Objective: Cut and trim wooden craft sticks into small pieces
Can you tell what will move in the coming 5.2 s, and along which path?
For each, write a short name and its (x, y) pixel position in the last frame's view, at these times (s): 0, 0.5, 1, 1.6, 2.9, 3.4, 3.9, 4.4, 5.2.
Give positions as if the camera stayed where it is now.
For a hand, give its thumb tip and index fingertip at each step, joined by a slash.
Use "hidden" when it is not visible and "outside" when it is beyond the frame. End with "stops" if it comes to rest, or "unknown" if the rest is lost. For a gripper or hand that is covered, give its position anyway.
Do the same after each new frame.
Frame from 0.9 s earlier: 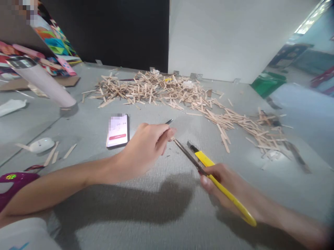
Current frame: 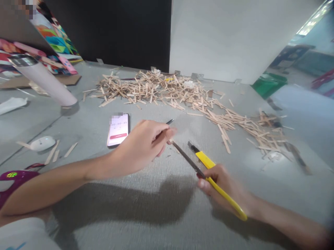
scissors with red and yellow handles: (205, 177) (208, 175) (210, 176) (212, 178) (209, 175) (206, 177) (206, 175) (209, 175) (210, 175)
wooden craft stick: (170, 141) (175, 138) (174, 143) (173, 140) (175, 139) (175, 141) (175, 136) (176, 135) (173, 134)
left hand: (176, 130)/(158, 153) (185, 124)/(188, 137) (185, 132)/(184, 144) (184, 122)/(184, 137) (183, 124)/(184, 140) (185, 126)/(185, 142) (187, 122)/(187, 134) (183, 128)/(180, 144) (182, 127)/(179, 141)
right hand: (196, 183)/(214, 192) (195, 175)/(215, 190) (194, 175)/(219, 200) (208, 177)/(216, 201) (197, 174)/(212, 200) (191, 179)/(214, 197) (191, 176)/(211, 195) (191, 175)/(217, 199) (196, 172)/(222, 205)

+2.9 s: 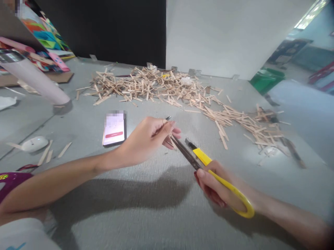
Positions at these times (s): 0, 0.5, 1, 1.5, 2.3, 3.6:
right hand: (193, 171)/(209, 196) (188, 176)/(211, 192) (188, 173)/(208, 191) (188, 172)/(214, 195) (193, 169)/(218, 201) (188, 169)/(208, 195)

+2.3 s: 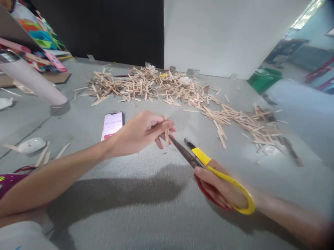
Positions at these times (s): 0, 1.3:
right hand: (191, 168)/(217, 199) (187, 168)/(207, 194)

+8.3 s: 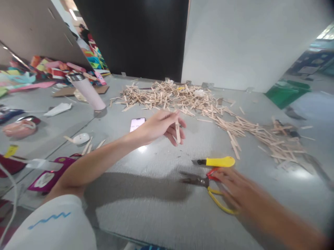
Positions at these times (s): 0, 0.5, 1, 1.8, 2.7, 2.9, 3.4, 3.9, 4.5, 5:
wooden craft stick: (177, 130) (178, 126) (180, 127) (182, 133) (181, 136) (181, 137) (187, 133) (189, 129) (191, 129) (194, 131)
left hand: (183, 110)/(184, 127) (182, 109)/(187, 122) (187, 120)/(185, 119) (186, 125)/(189, 123) (185, 132)/(185, 140) (186, 132)/(183, 141) (189, 143)/(197, 131) (190, 140)/(188, 133) (192, 140)/(188, 133) (188, 142)/(193, 135)

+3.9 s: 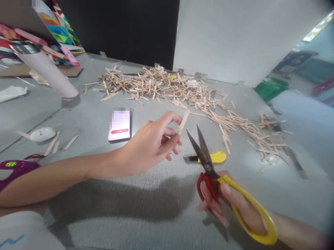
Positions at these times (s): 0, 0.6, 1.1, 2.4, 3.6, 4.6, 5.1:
scissors with red and yellow handles: (215, 178) (215, 181) hidden (213, 175) (213, 174) (217, 184) (215, 185)
left hand: (183, 138)/(181, 130) (185, 139)/(181, 130) (180, 140)/(187, 132) (185, 142)/(191, 138) (183, 139)/(181, 142) (186, 138)/(184, 132) (186, 141)/(181, 135)

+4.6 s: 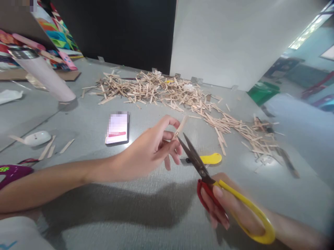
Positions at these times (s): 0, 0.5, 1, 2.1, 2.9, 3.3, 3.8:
scissors with red and yellow handles: (212, 183) (210, 185) (208, 186) (206, 180) (207, 180) (206, 181) (203, 183)
left hand: (182, 140)/(180, 134) (181, 142)/(177, 137) (181, 148)/(184, 137) (173, 142)/(178, 140) (182, 143)/(179, 138) (180, 145)/(180, 138) (178, 148)/(183, 138)
right hand: (211, 187)/(216, 214) (204, 184)/(215, 218) (200, 184)/(212, 220) (196, 179)/(225, 218) (203, 180)/(211, 208) (200, 178)/(212, 210) (190, 180)/(209, 215)

